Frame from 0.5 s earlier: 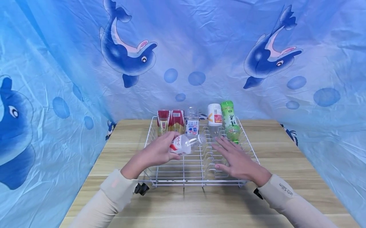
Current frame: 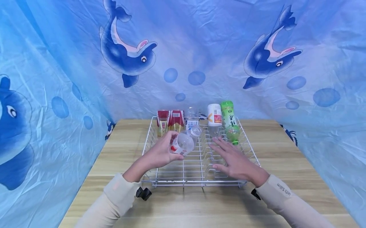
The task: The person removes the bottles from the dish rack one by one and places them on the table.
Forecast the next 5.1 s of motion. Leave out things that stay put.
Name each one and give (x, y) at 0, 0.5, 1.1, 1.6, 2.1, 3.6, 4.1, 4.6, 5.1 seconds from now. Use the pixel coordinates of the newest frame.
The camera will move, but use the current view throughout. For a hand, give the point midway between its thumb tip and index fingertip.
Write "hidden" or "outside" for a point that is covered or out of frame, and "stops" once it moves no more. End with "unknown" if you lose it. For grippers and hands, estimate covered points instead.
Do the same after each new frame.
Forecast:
clear water bottle with red and white label: (180, 146) (182, 144) (187, 145) (192, 147) (195, 149) (207, 145) (215, 144) (220, 142) (229, 137)
left hand: (178, 147) (179, 145) (184, 147) (190, 149) (193, 150) (190, 154) (186, 157) (178, 158) (164, 158)
right hand: (208, 155) (205, 155) (200, 151) (192, 153) (191, 156) (204, 152) (212, 151) (217, 149) (225, 143)

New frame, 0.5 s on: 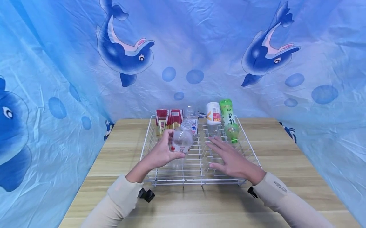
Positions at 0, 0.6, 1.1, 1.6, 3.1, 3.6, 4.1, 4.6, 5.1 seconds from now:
clear water bottle with red and white label: (181, 143) (186, 145) (191, 146) (195, 148) (207, 144) (215, 143) (219, 141) (228, 136) (236, 133)
left hand: (178, 145) (183, 146) (189, 148) (192, 149) (189, 153) (185, 156) (177, 157) (163, 157) (154, 156)
right hand: (204, 154) (199, 150) (192, 152) (190, 155) (203, 151) (211, 149) (216, 148) (224, 142) (232, 137)

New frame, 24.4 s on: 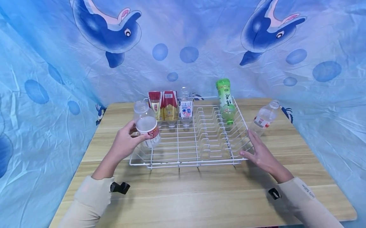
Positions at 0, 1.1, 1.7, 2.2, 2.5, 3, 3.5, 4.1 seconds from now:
clear bottle with white, orange and red label: (147, 125) (132, 122) (125, 120) (118, 119) (116, 120) (115, 121) (115, 124) (117, 127)
left hand: (142, 128) (128, 123) (120, 122) (115, 121) (111, 121) (110, 123) (110, 126) (112, 130)

